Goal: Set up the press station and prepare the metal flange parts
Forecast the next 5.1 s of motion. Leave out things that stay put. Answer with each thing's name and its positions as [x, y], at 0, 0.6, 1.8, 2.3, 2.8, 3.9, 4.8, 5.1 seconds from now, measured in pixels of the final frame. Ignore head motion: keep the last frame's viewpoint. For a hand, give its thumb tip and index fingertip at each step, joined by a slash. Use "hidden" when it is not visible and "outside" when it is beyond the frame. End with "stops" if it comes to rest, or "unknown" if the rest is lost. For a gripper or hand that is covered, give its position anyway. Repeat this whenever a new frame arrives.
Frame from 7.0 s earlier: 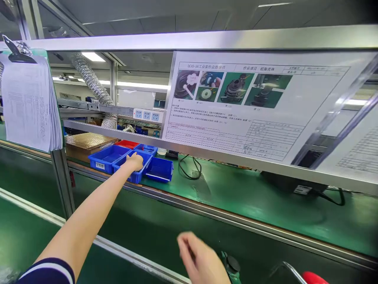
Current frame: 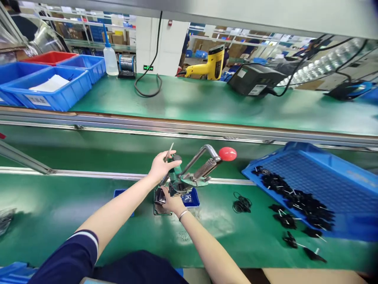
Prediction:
thin metal rod: [169, 152] [146, 171] [116, 179] [128, 188] [136, 194] [132, 202] stops
bunch of black rubber rings: [242, 204] [242, 204] [242, 204] [242, 204] [242, 204] [244, 199] [234, 199] [230, 201]
blue plastic stool: [170, 280] [170, 280] hidden [175, 266] [182, 256] [176, 270] stops
left hand: [179, 162]/[175, 154] [158, 169]/[158, 173] [121, 186]/[121, 183] unknown

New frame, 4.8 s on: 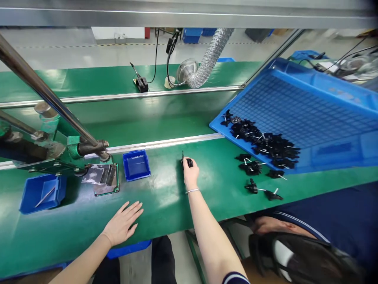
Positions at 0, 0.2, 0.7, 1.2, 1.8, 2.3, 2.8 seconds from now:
bunch of black rubber rings: [187, 162] [183, 165] [205, 156] [180, 152] [155, 159] [142, 161] [134, 165]
right hand: [185, 159]/[184, 159] [187, 158]/[184, 160] [209, 150]/[207, 150] [183, 147]/[183, 147] [157, 151]/[156, 153] [140, 155]/[140, 158] [132, 165]/[131, 164]

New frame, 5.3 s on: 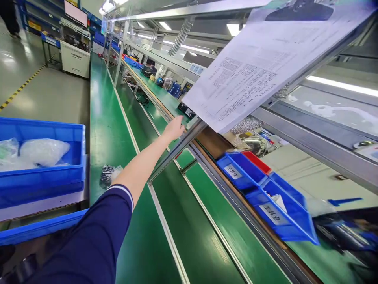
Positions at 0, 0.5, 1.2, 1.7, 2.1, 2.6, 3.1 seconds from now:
squeeze bottle with blue nozzle: hidden hidden [153, 126] outside hidden hidden hidden

